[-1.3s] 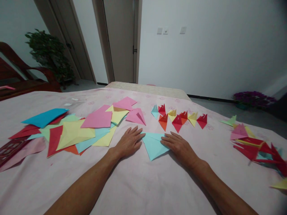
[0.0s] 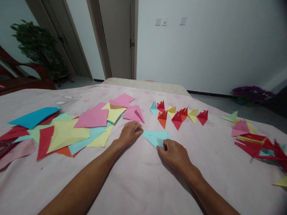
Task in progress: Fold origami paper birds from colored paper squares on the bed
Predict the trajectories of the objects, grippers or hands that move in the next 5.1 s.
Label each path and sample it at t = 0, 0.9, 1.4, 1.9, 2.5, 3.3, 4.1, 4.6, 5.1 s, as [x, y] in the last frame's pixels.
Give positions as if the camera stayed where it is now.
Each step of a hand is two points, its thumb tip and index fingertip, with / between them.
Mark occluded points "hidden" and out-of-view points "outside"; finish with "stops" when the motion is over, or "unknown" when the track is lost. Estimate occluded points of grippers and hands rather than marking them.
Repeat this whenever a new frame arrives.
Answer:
light blue origami paper: [157, 138] [151, 135] [158, 135] [156, 138] [158, 142] [154, 147] [153, 147] [155, 147] [156, 145]
left hand: [142, 131]/[142, 131] [143, 131]/[143, 132] [150, 142]/[154, 137] [151, 148]/[153, 134] [148, 135]/[146, 124] [147, 137]/[147, 126] [140, 143]/[143, 139] [145, 148]/[149, 141] [147, 151]/[150, 143]
right hand: [161, 146]/[165, 151] [158, 146]/[150, 138] [158, 148]/[152, 140] [162, 149]/[157, 141] [164, 153]/[168, 140] [176, 160]/[167, 163] [164, 147]/[170, 131] [165, 143]/[173, 128] unknown

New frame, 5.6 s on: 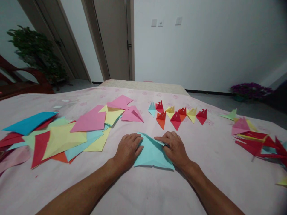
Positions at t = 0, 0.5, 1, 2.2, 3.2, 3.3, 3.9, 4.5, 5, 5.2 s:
light blue origami paper: [152, 152] [151, 154] [145, 150] [158, 142] [159, 143] [160, 143] [159, 148] [148, 147] [142, 150] [147, 145]
left hand: [143, 147]/[144, 139] [143, 144]/[144, 136] [136, 139]/[140, 132] [144, 136]/[143, 137] [152, 156]/[157, 141] [151, 156]/[156, 142] [141, 145]/[142, 130] [134, 142]/[136, 131] [132, 147]/[136, 143] [134, 151]/[137, 143]
right hand: [166, 146]/[155, 138] [166, 148]/[154, 143] [156, 161]/[150, 154] [164, 148]/[169, 156] [169, 151]/[160, 144] [170, 150]/[162, 145] [168, 140]/[166, 138] [160, 138]/[158, 138] [158, 141]/[156, 141] [162, 140]/[159, 139]

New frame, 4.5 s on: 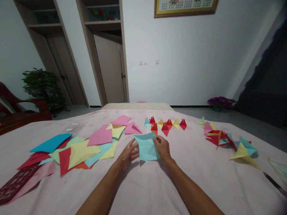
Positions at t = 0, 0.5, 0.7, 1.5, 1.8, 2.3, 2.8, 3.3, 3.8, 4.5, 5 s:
light blue origami paper: [147, 146] [144, 149] [146, 145] [143, 152] [144, 154] [144, 154] [143, 147] [141, 150] [140, 148] [143, 148] [141, 142]
left hand: [138, 142]/[138, 137] [137, 146]/[138, 145] [139, 148]/[139, 145] [130, 147]/[134, 145] [135, 155]/[142, 150] [133, 161]/[141, 156] [133, 151]/[132, 152] [130, 154]/[129, 156] [127, 153]/[130, 150] [139, 161]/[139, 149] [133, 148]/[133, 146]
right hand: [154, 138]/[153, 140] [153, 141]/[152, 143] [155, 140]/[154, 141] [157, 145]/[154, 135] [155, 154]/[146, 145] [154, 158]/[148, 155] [151, 149]/[153, 153] [151, 151]/[153, 154] [151, 149]/[155, 151] [153, 149]/[157, 151] [154, 144]/[156, 147]

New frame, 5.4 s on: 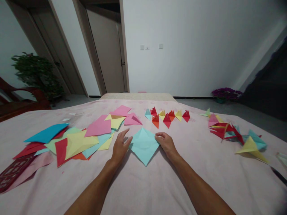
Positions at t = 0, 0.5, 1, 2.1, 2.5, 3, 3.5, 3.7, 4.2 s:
light blue origami paper: [144, 145] [147, 146] [147, 143] [144, 129] [142, 127] [141, 128] [142, 133] [143, 134] [146, 135]
left hand: [131, 136]/[129, 128] [142, 148]/[144, 143] [134, 140]/[134, 134] [134, 124]/[133, 121] [141, 126]/[137, 121] [137, 124]/[137, 123] [144, 126]/[145, 128] [147, 128]/[148, 131] [147, 130]/[147, 133]

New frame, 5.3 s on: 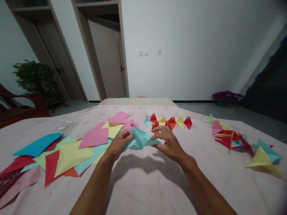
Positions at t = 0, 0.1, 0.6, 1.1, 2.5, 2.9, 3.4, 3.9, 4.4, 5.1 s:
light blue origami paper: [140, 139] [140, 140] [141, 141] [143, 144] [150, 132] [148, 135] [147, 138] [149, 143] [150, 141] [143, 134]
left hand: [135, 135]/[134, 136] [135, 136]/[134, 137] [138, 136]/[136, 139] [141, 140]/[138, 144] [139, 140]/[136, 130] [145, 142]/[137, 129] [144, 142]/[140, 132] [143, 141]/[144, 138] [146, 140]/[144, 139] [141, 136]/[140, 134]
right hand: [153, 144]/[151, 141] [153, 141]/[152, 142] [158, 143]/[154, 141] [153, 141]/[153, 140] [156, 131]/[157, 132] [152, 134]/[153, 135] [150, 136]/[150, 137] [151, 136]/[151, 137] [152, 134]/[152, 135] [157, 138]/[153, 131]

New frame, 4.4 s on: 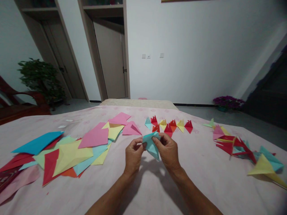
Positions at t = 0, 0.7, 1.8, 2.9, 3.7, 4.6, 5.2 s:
light blue origami paper: [152, 144] [144, 136] [150, 136] [147, 143] [145, 143] [140, 141] [142, 144]
left hand: [147, 143]/[145, 142] [142, 138]/[141, 136] [146, 140]/[145, 140] [144, 140]/[145, 142] [143, 145]/[142, 147] [136, 144]/[136, 145] [138, 145]/[138, 146]
right hand: [153, 137]/[154, 138] [159, 141]/[154, 133] [152, 140]/[153, 139] [148, 144]/[151, 133] [149, 141]/[149, 146] [148, 146]/[149, 141] [149, 149]/[146, 142]

